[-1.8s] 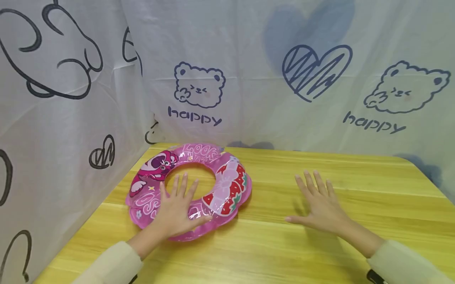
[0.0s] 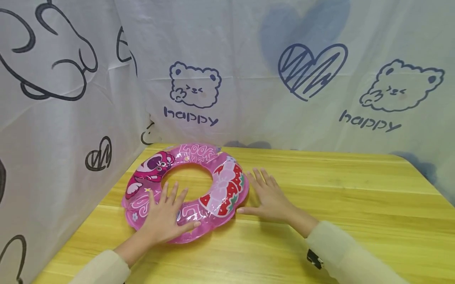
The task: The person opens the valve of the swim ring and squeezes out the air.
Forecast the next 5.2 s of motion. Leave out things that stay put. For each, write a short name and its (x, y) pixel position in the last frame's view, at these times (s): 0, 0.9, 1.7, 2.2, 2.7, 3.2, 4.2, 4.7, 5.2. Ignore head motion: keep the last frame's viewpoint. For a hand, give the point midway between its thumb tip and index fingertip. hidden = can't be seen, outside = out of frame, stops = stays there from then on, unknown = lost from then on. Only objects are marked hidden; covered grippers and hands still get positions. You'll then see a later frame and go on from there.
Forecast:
pink inflatable swim ring: (186, 191) (189, 194) (200, 195) (208, 196) (218, 196) (226, 196) (238, 196) (244, 197) (243, 196)
left hand: (194, 201) (203, 209) (214, 214) (218, 215) (221, 213) unknown

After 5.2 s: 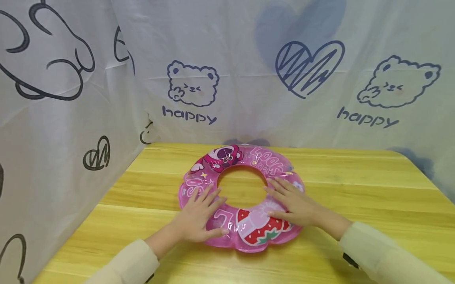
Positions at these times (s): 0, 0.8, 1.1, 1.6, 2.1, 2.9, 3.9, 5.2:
pink inflatable swim ring: (242, 194) (251, 199) (255, 201) (261, 207) (266, 208) stops
left hand: (226, 209) (233, 216) (236, 219) (241, 224) (244, 225) unknown
right hand: (264, 198) (272, 210) (275, 213) (281, 220) (288, 220) (308, 181) (310, 183) (320, 174)

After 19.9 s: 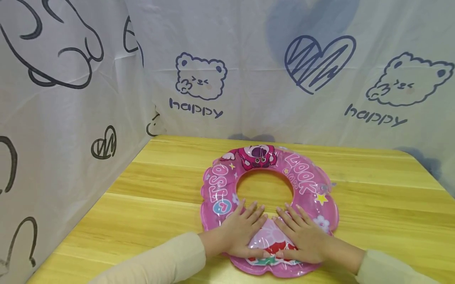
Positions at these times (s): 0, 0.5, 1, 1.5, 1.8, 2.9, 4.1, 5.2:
pink inflatable swim ring: (268, 205) (268, 205) (268, 205) (268, 205) (268, 202) (275, 196) (275, 195) (274, 192)
right hand: (271, 229) (271, 230) (270, 230) (271, 229) (271, 225) (276, 212) (271, 217) (271, 215)

